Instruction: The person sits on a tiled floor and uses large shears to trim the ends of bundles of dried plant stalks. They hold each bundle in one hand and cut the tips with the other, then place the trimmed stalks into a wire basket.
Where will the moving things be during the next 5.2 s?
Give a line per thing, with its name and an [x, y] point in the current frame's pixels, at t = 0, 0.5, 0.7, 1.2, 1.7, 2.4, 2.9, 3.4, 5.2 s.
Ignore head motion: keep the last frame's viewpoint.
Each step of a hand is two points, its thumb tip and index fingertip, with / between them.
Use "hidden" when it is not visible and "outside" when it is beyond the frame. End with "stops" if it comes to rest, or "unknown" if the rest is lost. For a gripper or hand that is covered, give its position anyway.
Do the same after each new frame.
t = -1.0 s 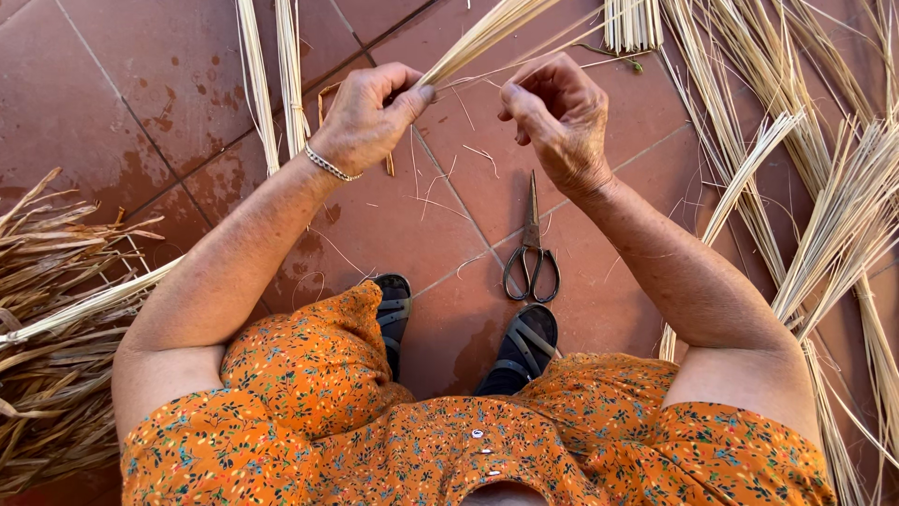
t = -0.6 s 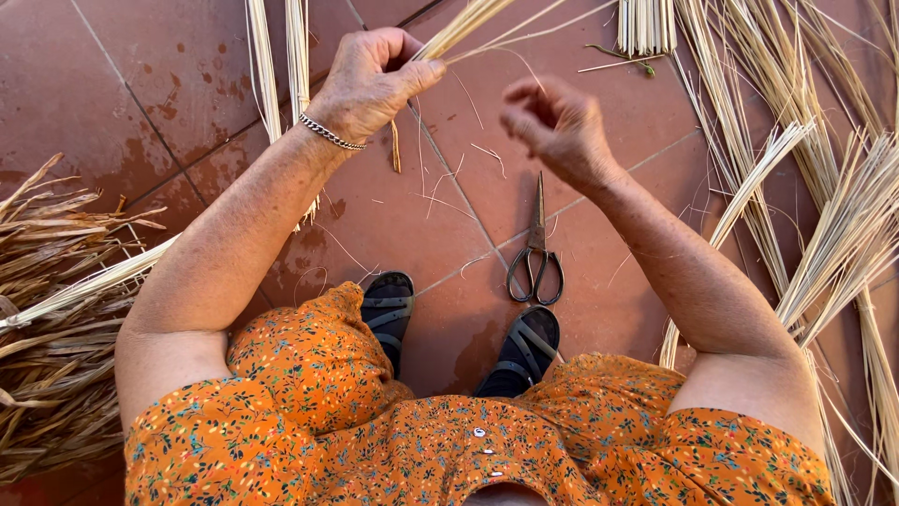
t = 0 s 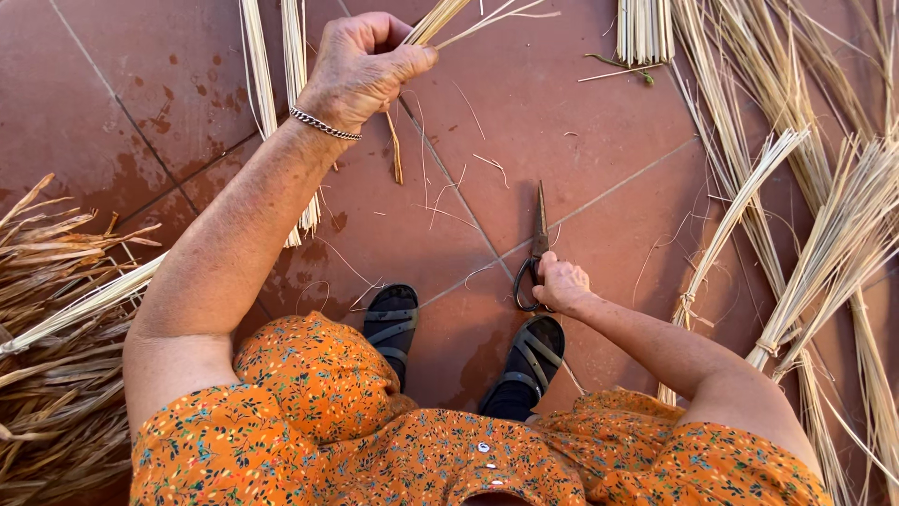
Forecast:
large black-handled shears: [539, 253] [591, 117] [537, 51] [481, 68] [497, 82] [476, 108] [629, 101] [662, 135] hidden
long bundle of pale dried stalks: [410, 42] outside outside outside outside outside [404, 47] [455, 163] [252, 134]
left hand: [430, 55]/[425, 52] outside outside outside outside outside [397, 55]/[397, 68] [434, 173]/[415, 174] [189, 156]/[178, 167]
right hand: [524, 287]/[538, 260] [620, 102]/[563, 117] [617, 46]/[501, 61] [550, 69]/[429, 71] [561, 95]/[435, 81] [506, 104]/[427, 111] [585, 95]/[588, 75] [634, 95]/[632, 89] unknown

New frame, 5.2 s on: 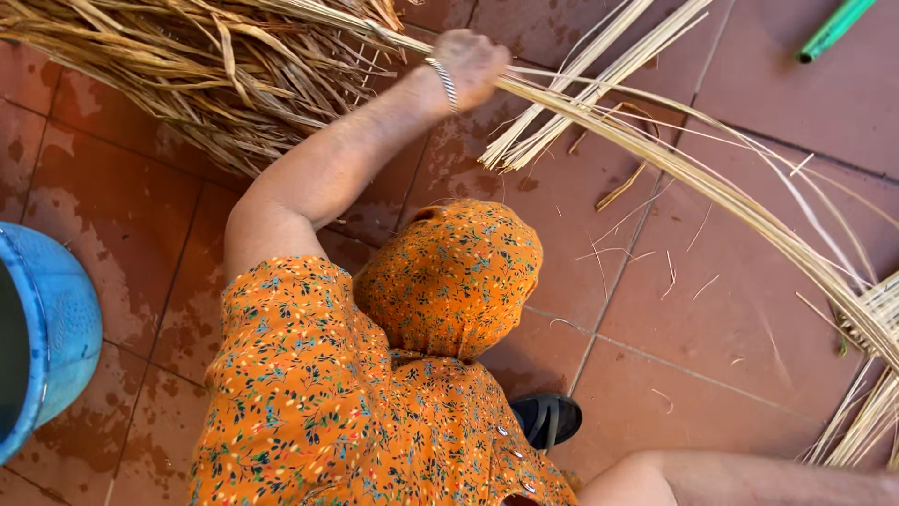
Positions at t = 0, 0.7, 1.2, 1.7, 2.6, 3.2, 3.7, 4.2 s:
large black-handled shears: hidden [826, 269] [851, 310] [835, 377] [816, 316] [896, 379] outside [845, 350]
long bundle of pale dried stalks: [562, 104] [537, 135] [756, 234] [754, 174] [749, 188] [740, 203] stops
left hand: [511, 72]/[494, 69] [361, 87]/[338, 22] [725, 236]/[766, 198] [759, 175]/[752, 170] [746, 196]/[741, 185] [735, 209]/[730, 199] stops

